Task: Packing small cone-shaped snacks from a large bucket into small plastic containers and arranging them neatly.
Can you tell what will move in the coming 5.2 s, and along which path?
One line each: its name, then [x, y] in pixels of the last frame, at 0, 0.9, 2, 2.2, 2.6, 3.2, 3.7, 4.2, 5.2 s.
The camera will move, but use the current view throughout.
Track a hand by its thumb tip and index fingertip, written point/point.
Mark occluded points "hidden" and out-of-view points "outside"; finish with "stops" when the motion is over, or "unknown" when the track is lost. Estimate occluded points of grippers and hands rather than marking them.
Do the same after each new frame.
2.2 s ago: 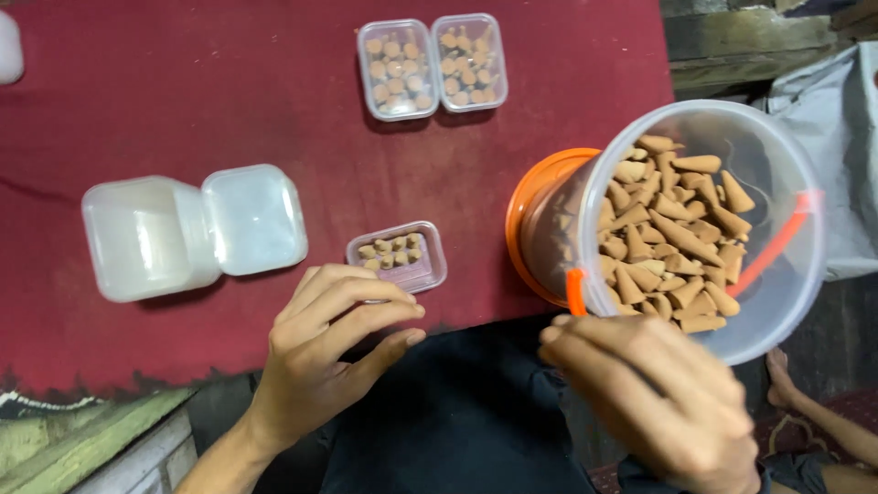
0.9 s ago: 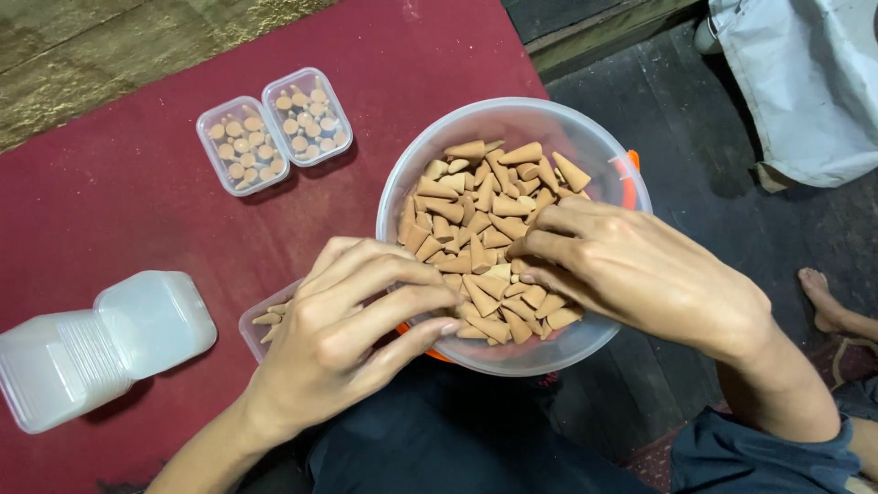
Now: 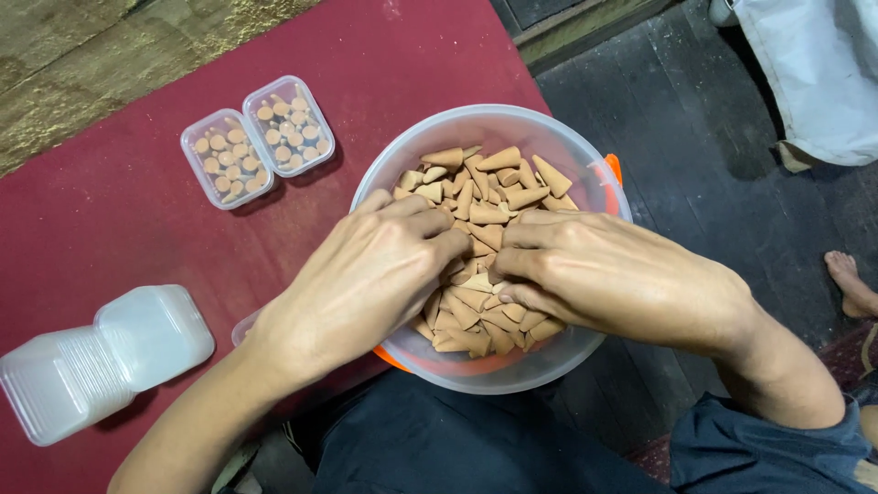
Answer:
pale tan cone: hidden hidden [410, 324] [288, 411] [210, 437] [247, 371] [252, 366] [256, 361] [246, 363]
pale tan cone: hidden hidden [486, 310] [421, 367] [255, 447] [252, 362] [261, 356] [269, 351] [262, 354]
left hand: [430, 256]/[440, 266] [462, 275]/[480, 276] [374, 351]/[375, 329] [243, 434]/[250, 415] [188, 458]/[187, 446] [228, 380]/[235, 386] [261, 360]/[270, 366] [243, 375]/[231, 379] [251, 383]/[237, 377]
right hand: [507, 289]/[518, 293] [534, 291]/[546, 286] [510, 336]/[515, 311] [438, 397]/[445, 382] [271, 483]/[269, 471] [265, 362]/[265, 364] [285, 356]/[288, 358] [283, 356]/[286, 359] [273, 361]/[275, 361]

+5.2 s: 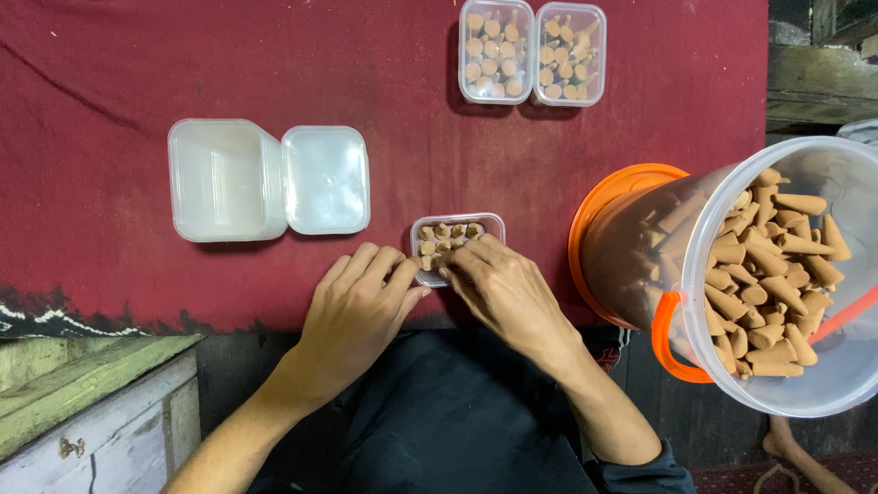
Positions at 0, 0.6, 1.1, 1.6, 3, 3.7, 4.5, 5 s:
left hand: [420, 284]/[412, 272] [427, 294]/[421, 283] [433, 287]/[438, 277] [426, 278]/[434, 262] [435, 286]/[427, 270] [412, 255]/[408, 249] [415, 259]/[415, 247] [416, 262]/[413, 245]
right hand: [452, 273]/[453, 274] [461, 274]/[463, 279] [457, 272]/[461, 278] [459, 276]/[462, 281] [454, 277]/[468, 282] [456, 251]/[453, 251] [474, 250]/[475, 250] [469, 253]/[472, 259]

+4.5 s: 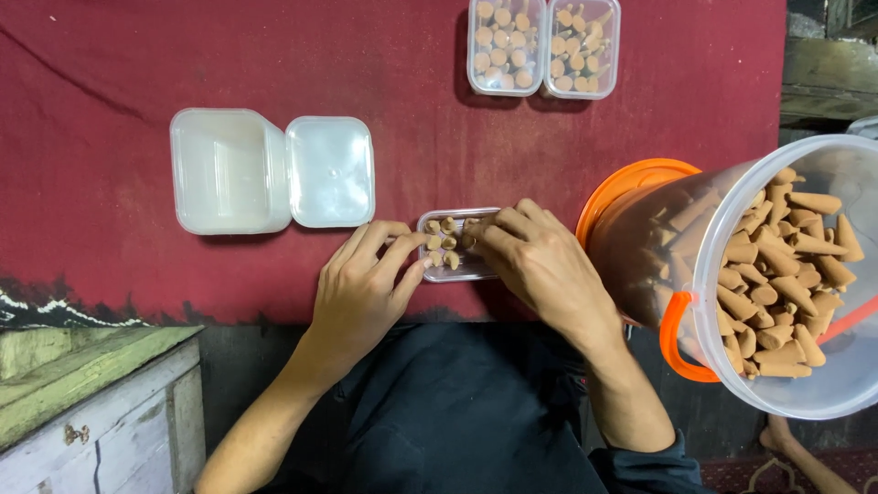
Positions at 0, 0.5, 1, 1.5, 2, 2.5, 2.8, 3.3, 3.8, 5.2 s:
left hand: [422, 254]/[421, 242] [422, 257]/[420, 240] [426, 259]/[421, 223] [427, 264]/[423, 217] [431, 266]/[424, 215] [432, 264]/[424, 220] [438, 268]/[430, 231] [435, 267]/[428, 228] [436, 269]/[429, 231] [750, 290]/[792, 276]
right hand: [482, 246]/[482, 246] [476, 249]/[479, 254] [479, 235]/[476, 234] [491, 239]/[486, 231] [485, 244]/[487, 247] [506, 227]/[499, 222] [490, 226]/[487, 229] [498, 243]/[491, 237] [491, 252]/[489, 249] [832, 335]/[793, 318]

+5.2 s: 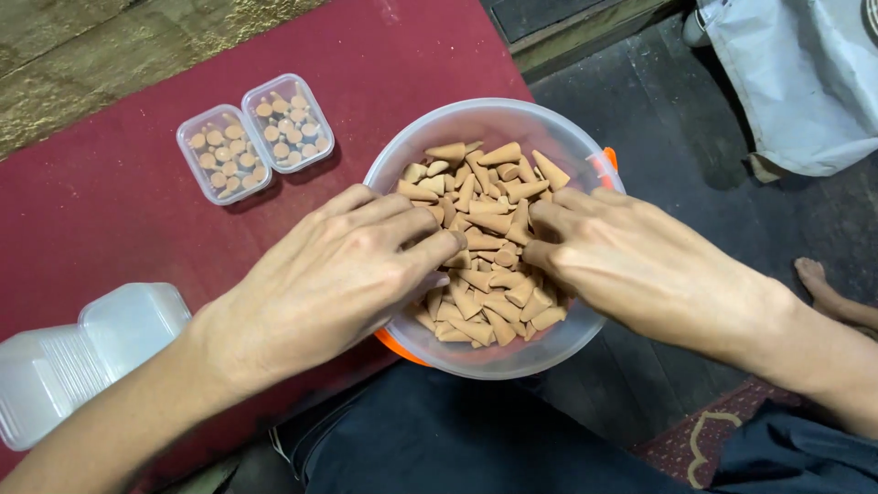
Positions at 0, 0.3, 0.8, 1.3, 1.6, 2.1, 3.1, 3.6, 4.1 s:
pale tan cone: hidden hidden [515, 238] [445, 226] [382, 254] [369, 250] [405, 240] [399, 235] [374, 222]
left hand: [425, 278]/[441, 251] [442, 261]/[434, 247] [516, 280]/[505, 201] [450, 233]/[456, 196] [393, 258]/[388, 238] [371, 255]/[373, 228] [403, 242]/[411, 227] [394, 237]/[405, 226] [369, 230]/[366, 210]
right hand: [580, 259]/[544, 259] [561, 252]/[536, 252] [536, 240]/[532, 224] [504, 228]/[502, 196] [500, 256]/[468, 214] [519, 219]/[512, 182] [541, 261]/[544, 266] [529, 298]/[501, 282] [498, 179]/[465, 151]

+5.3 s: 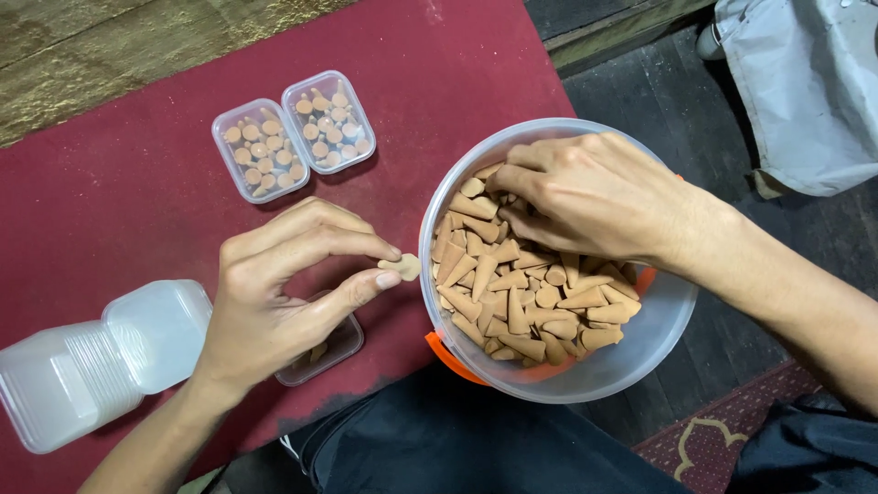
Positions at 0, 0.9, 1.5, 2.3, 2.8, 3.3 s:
pale tan cone: [402, 266] [410, 279] [377, 332] hidden hidden hidden
tan cone: hidden hidden [510, 286] [298, 390] [325, 345] hidden
left hand: [400, 274]/[394, 257] [408, 289]/[401, 269] [360, 326]/[362, 314] [288, 382]/[289, 379] [298, 358]/[298, 357] [307, 353]/[311, 329]
right hand: [503, 215]/[498, 176] [500, 213]/[509, 195] [532, 300]/[514, 262] [334, 420]/[316, 399] [333, 343]/[342, 342] [331, 347]/[336, 333]

